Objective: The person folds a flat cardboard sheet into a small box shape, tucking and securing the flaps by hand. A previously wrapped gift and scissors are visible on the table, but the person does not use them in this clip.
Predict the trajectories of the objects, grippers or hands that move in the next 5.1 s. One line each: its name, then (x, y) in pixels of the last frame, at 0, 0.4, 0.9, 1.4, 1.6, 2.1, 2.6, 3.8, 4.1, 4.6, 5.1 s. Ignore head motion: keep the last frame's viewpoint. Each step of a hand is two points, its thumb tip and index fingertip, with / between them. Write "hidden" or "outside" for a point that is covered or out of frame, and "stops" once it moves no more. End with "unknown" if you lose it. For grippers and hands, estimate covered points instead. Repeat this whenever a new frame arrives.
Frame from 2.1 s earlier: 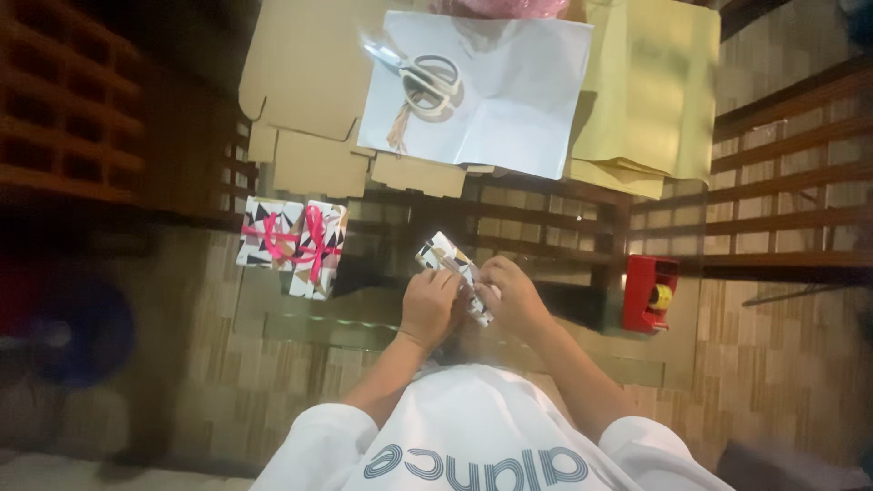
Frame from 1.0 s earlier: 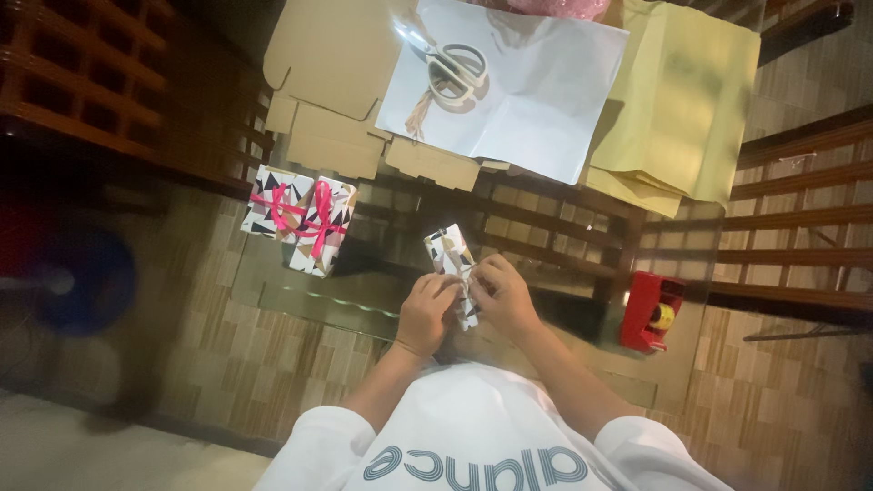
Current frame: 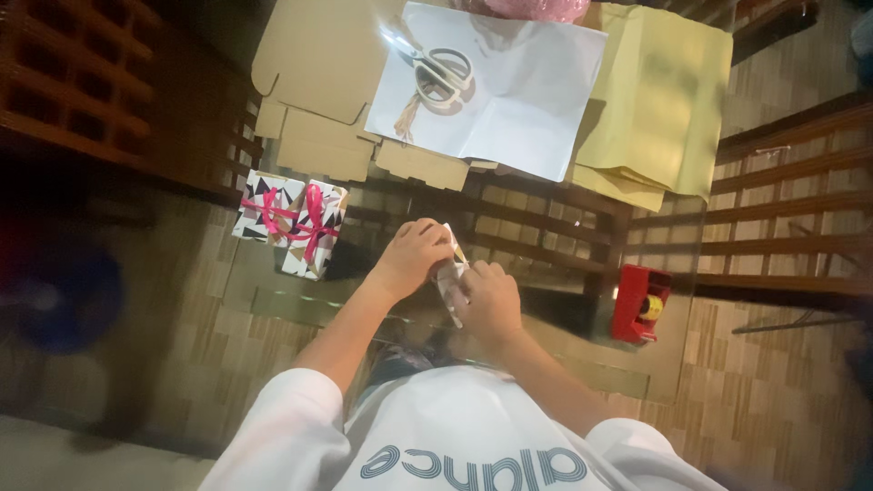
small patterned gift tied with twine: (452, 274) (454, 269) (454, 273) (451, 272) (451, 272) (446, 279) (436, 280) (362, 205) (391, 134) stops
white-handled scissors: (431, 71) (431, 71) (431, 71) (431, 71) (431, 71) (431, 71) (431, 71) (431, 71) (431, 71) outside outside
white paper sheet: (487, 90) (487, 90) (487, 90) (487, 90) (487, 90) (487, 90) (487, 90) (487, 90) (487, 90) (569, 17) (570, 9)
bundle of brown twine: (413, 104) (413, 104) (413, 104) (413, 104) (413, 104) (413, 104) (413, 104) (413, 104) (413, 104) (413, 104) outside
left hand: (440, 264)/(448, 256) (438, 258)/(446, 261) (442, 263)/(448, 261) (437, 263)/(447, 261) (440, 262)/(449, 260) (409, 282)/(398, 260) (432, 299)/(423, 270) (288, 180)/(291, 164) (317, 129)/(306, 102) (479, 82)/(446, 59) (476, 72)/(434, 43)
right hand: (451, 291)/(461, 286) (461, 290)/(467, 287) (469, 290)/(471, 284) (464, 287)/(467, 284) (464, 288)/(466, 286) (480, 283)/(481, 267) (454, 285)/(461, 260) (406, 226)/(415, 210) (445, 170)/(459, 155) (516, 59)/(520, 30) (503, 55)/(524, 42)

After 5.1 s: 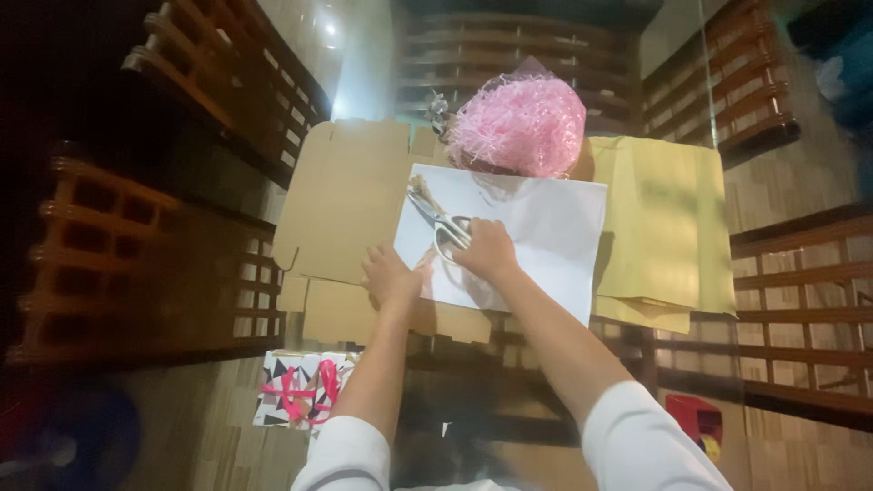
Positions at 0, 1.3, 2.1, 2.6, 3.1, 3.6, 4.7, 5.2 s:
white-handled scissors: (445, 225) (652, 235) (616, 283) stops
white paper sheet: (502, 239) (578, 233) (614, 239) stops
bundle of brown twine: (432, 239) (551, 260) (586, 291) stops
die-cut cardboard box sheet: (385, 218) (385, 218) (387, 225) (386, 217) (369, 204) (446, 325) (467, 354) (469, 391)
red tape dispenser: (696, 424) (696, 424) (696, 424) (696, 424) (696, 424) (696, 424) (645, 463) (666, 455)
left hand: (430, 267)/(386, 246) (567, 316)/(552, 310) (414, 339)/(413, 293) (412, 320)/(415, 298) (255, 327)/(290, 294) (306, 322)/(321, 309) (380, 420)/(374, 387) (381, 467)/(369, 435)
right hand: (454, 250)/(471, 233) (635, 260)/(665, 262) (479, 334)/(464, 302) (460, 331)/(447, 305) (510, 323)/(496, 309) (592, 446)/(578, 428) (618, 455)/(684, 449) (648, 452)/(692, 428)

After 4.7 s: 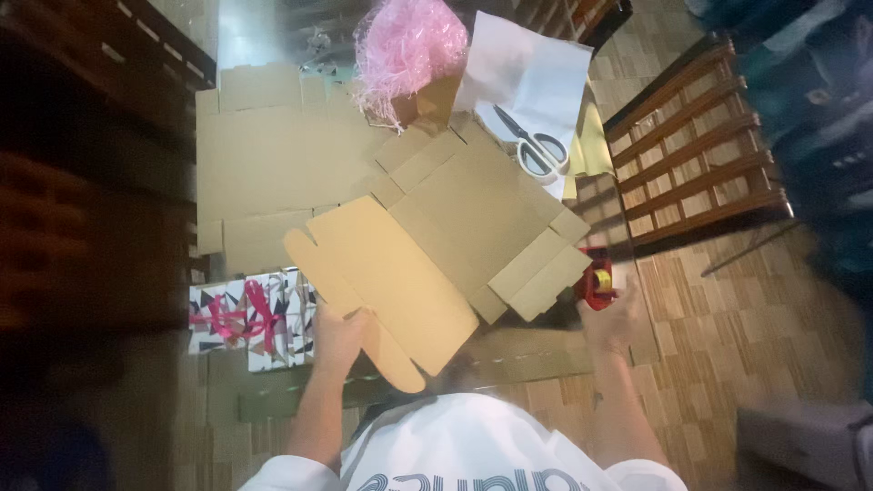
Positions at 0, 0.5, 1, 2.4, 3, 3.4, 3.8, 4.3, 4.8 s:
die-cut cardboard box sheet: (434, 252) (444, 285) (435, 291) (453, 206) (457, 241) (452, 238) (450, 234) (431, 228) (386, 229)
red tape dispenser: (596, 278) (609, 264) (614, 271) stops
left hand: (365, 308)/(353, 283) (376, 347)/(358, 326) (369, 370)/(351, 350) (341, 258)/(329, 247) (443, 382)/(446, 350) (421, 363)/(443, 336) (442, 350)/(445, 332) (448, 332)/(431, 321) (312, 329)/(310, 309)
right hand: (580, 300)/(630, 276) (602, 286)/(632, 254) (543, 329)/(566, 310) (541, 300)/(531, 302) (524, 298)/(525, 276) (501, 374)/(473, 332) (498, 349)/(482, 331) (470, 368)/(464, 342) (509, 276)/(509, 256)

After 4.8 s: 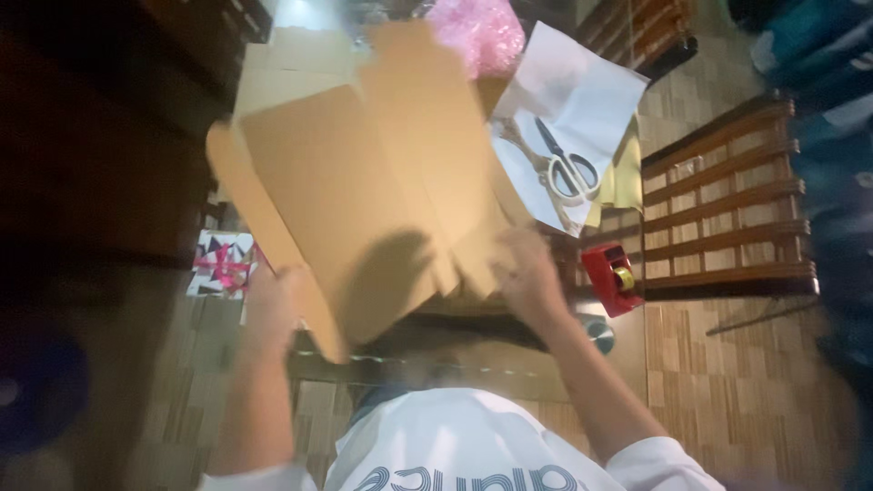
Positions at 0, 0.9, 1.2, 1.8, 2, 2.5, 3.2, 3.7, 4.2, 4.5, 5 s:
die-cut cardboard box sheet: (389, 198) (457, 266) (465, 263) (455, 261) (454, 260) (452, 264) (449, 251) (452, 214) (452, 215) (456, 231) (460, 257)
left hand: (296, 272)/(298, 253) (479, 216)/(498, 207) (467, 277)/(481, 272) (433, 282)/(432, 275) (436, 279)/(430, 271) (425, 275)/(436, 248) (426, 348)/(441, 315) (414, 331)/(436, 306) (410, 334)/(421, 323) (411, 358)/(423, 351) (371, 266)/(352, 233)
right hand: (498, 263)/(502, 243) (542, 271)/(583, 234) (526, 299)/(521, 280) (494, 295)/(499, 287) (491, 287)/(502, 287) (484, 286)/(501, 260) (535, 238)/(526, 239) (509, 179)/(521, 142) (546, 306)/(574, 300) (553, 310)/(572, 302) (551, 300)/(560, 274)

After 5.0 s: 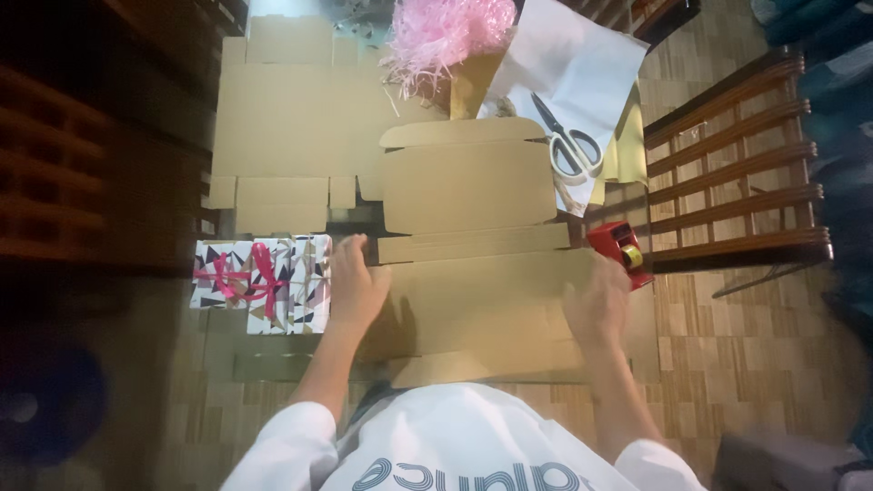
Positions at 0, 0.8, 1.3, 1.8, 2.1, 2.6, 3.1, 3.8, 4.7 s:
die-cut cardboard box sheet: (475, 252) (468, 253) (473, 267) (464, 266) (465, 260) (460, 256) (459, 248) (465, 248) (456, 249)
left hand: (385, 270)/(363, 238) (402, 257)/(397, 242) (410, 288)/(414, 277) (511, 293)/(534, 274) (510, 284)/(543, 258) (507, 290)/(539, 258) (513, 315)/(542, 260) (514, 314)/(542, 263) (528, 332)/(543, 260)
right hand: (571, 287)/(579, 260) (537, 245)/(543, 240) (538, 272)/(544, 270) (538, 280)/(541, 267) (552, 294)/(552, 277) (550, 359)/(573, 345) (541, 367)/(566, 361) (538, 324)/(542, 317) (542, 328)/(554, 323)

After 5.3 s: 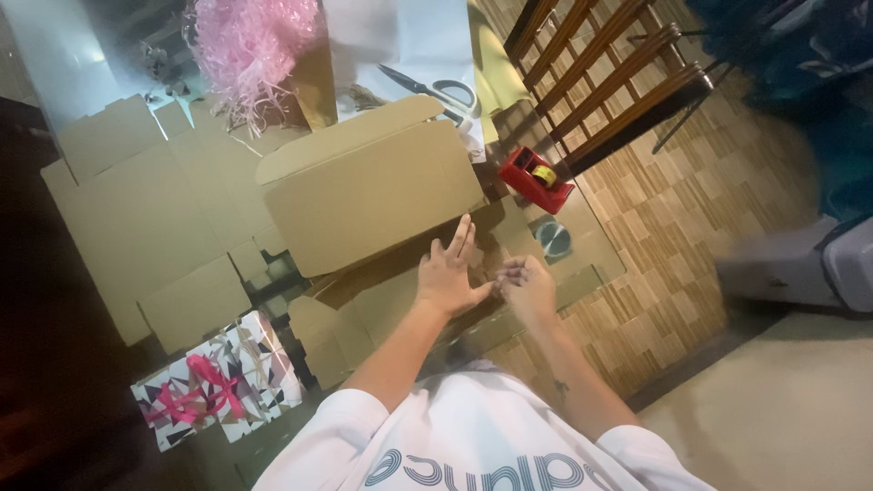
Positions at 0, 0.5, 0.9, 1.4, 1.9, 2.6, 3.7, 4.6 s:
left hand: (488, 290)/(467, 224) (495, 284)/(466, 223) (494, 285)/(465, 224) (486, 285)/(469, 239) (465, 290)/(469, 257) (450, 244)/(457, 235) (473, 315)/(483, 282) (470, 321)/(484, 281)
right hand: (501, 279)/(507, 267) (534, 253)/(553, 238) (512, 260)/(519, 251) (488, 258)/(495, 252) (476, 261)/(485, 256) (486, 269)/(492, 258) (487, 272)/(499, 268) (479, 271)/(492, 269)

